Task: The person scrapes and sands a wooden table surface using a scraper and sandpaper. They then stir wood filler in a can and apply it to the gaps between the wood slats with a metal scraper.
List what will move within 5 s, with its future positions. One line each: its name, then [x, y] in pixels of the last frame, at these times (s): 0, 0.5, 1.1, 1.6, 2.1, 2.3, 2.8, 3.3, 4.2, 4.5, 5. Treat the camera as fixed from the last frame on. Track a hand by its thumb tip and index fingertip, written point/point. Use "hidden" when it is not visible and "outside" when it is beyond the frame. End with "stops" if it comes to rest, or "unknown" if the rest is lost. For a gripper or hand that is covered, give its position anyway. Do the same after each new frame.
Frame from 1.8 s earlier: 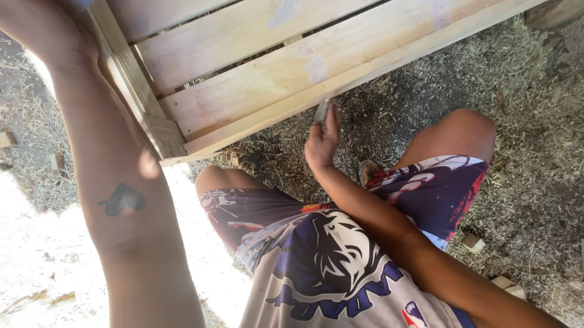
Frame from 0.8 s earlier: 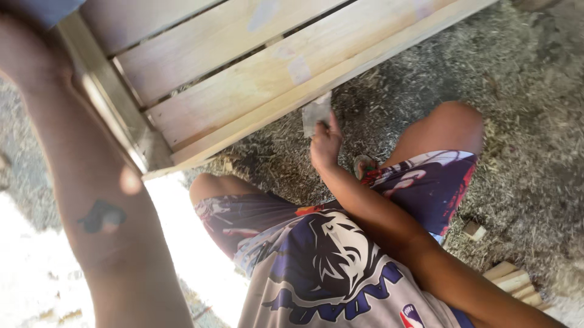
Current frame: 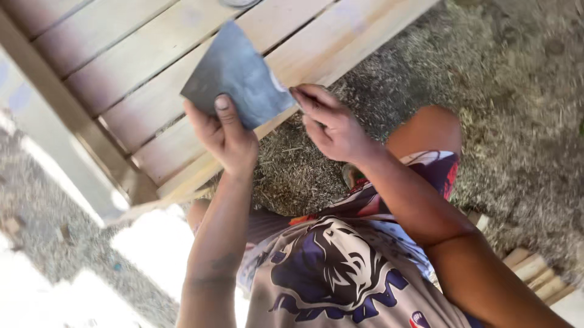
large blue-gray metal scraper: [237, 77] [319, 102] [288, 81] [287, 73] [280, 52] [262, 71] [267, 92] [268, 85] [272, 74] [298, 50] [287, 58]
small metal scraper: [299, 97] [350, 73] [326, 26] [356, 58] [340, 92] [366, 99] [365, 59] [360, 63] [369, 61] [369, 69] [353, 81]
left hand: [221, 97]/[199, 77] [300, 115]/[294, 98] [269, 91]/[263, 69] [274, 82]/[267, 55] [260, 63]/[237, 37] [246, 75]/[232, 56] [256, 86]/[260, 70] [257, 80]/[261, 66] [267, 79]/[253, 57] [290, 67]/[266, 45] [282, 78]/[257, 54]
right hand: [307, 116]/[291, 94] [349, 37]/[309, 31] outside [356, 61]/[350, 54] [341, 92]/[338, 88] [367, 91]/[370, 86] [359, 59]/[363, 52] [354, 67]/[361, 58] [382, 67]/[382, 53] [368, 80]/[372, 60] [366, 81]/[363, 61]

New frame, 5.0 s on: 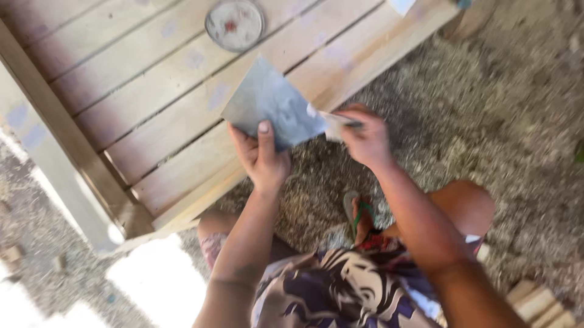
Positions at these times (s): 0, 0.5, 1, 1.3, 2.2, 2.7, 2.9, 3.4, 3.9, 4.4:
large blue-gray metal scraper: [272, 108] [324, 134] [334, 124] [316, 104] [336, 67] [346, 63] [345, 63] [342, 61] [345, 59] [315, 52]
small metal scraper: [336, 125] [341, 100] [367, 105] [386, 109] [424, 70] [420, 46] [422, 54] [425, 53] [428, 53] [363, 78]
left hand: [266, 125]/[245, 103] [313, 136]/[306, 114] [323, 132]/[314, 107] [306, 112]/[300, 88] [330, 66]/[326, 48] [341, 62]/[340, 46] [339, 62]/[339, 46] [336, 62]/[337, 44] [341, 61]/[327, 43] [309, 65]/[284, 49]
right hand: [348, 126]/[344, 108] [341, 99]/[334, 83] [348, 111]/[340, 84] [380, 112]/[380, 102] [427, 64]/[431, 59] [415, 48]/[422, 41] [419, 57]/[423, 50] [418, 57]/[422, 47] [424, 63]/[435, 48] [360, 85]/[352, 78]

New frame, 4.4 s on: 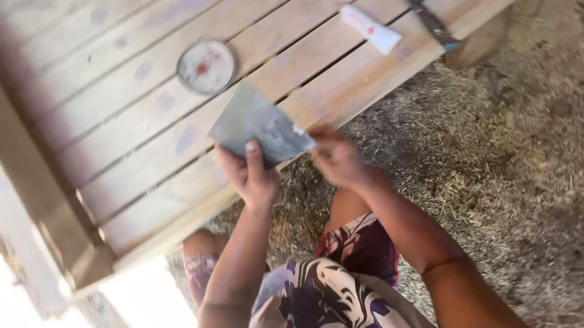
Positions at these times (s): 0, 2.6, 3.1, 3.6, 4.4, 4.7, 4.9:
large blue-gray metal scraper: [259, 127] hidden outside [27, 325] [6, 318] [58, 269] [56, 259]
small metal scraper: [318, 146] [118, 239] [127, 242] [128, 237] [76, 249] [52, 159] [62, 191]
right hand: [316, 150]/[304, 147] [111, 226]/[112, 239] [122, 233]/[121, 241] [122, 223]/[118, 238] [84, 250]/[58, 256] [36, 170]/[37, 185] [18, 174]/[25, 202]

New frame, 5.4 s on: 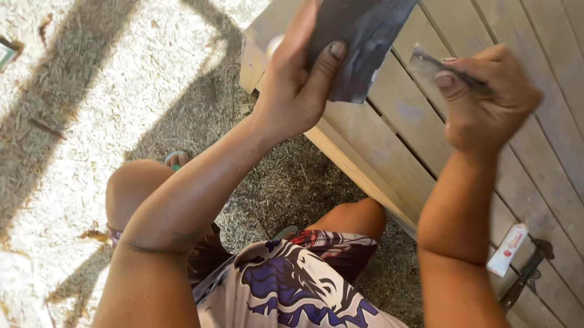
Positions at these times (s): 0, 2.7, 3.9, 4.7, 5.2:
large blue-gray metal scraper: [360, 41] [257, 30] [333, 25] [392, 73] [392, 27]
small metal scraper: [445, 70] [298, 69] [400, 87] [471, 114] [354, 113]
left hand: [339, 51]/outside [238, 8]/[244, 28] [309, 40]/outside [366, 82]/[382, 44] [321, 61]/outside
right hand: [438, 83]/[453, 62] [303, 83]/[297, 89] [401, 84]/[411, 57] [449, 110]/[458, 109] [344, 118]/[343, 111]

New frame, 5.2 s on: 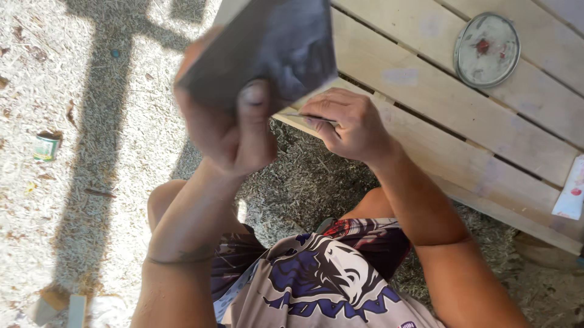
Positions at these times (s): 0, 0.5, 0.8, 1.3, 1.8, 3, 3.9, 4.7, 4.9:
large blue-gray metal scraper: [265, 53] [101, 10] [108, 22] [121, 27] [278, 12] [382, 91] [383, 54] stops
small metal scraper: [308, 118] [256, 98] [242, 126] [249, 123] [379, 100] [537, 250] [483, 164] stops
white tube with red label: [573, 190] [573, 190] [573, 190] [573, 190] [573, 190] [573, 190] [562, 169] [505, 68] [496, 74]
left hand: [245, 89]/[200, 44] [72, 28]/outside [90, 35]/[19, 16] [103, 33]/[36, 9] [247, 32]/outside [372, 73]/[368, 75] [498, 148]/[486, 139] [517, 60]/[507, 82] [505, 65]/[498, 87]
right hand: [314, 117]/[311, 111] [263, 97]/[259, 84] [241, 122]/[239, 103] [249, 125]/[248, 108] [386, 122]/[398, 95] [576, 231]/[549, 242] [570, 179]/[576, 178] [537, 52]/[516, 92] [523, 55]/[511, 96]

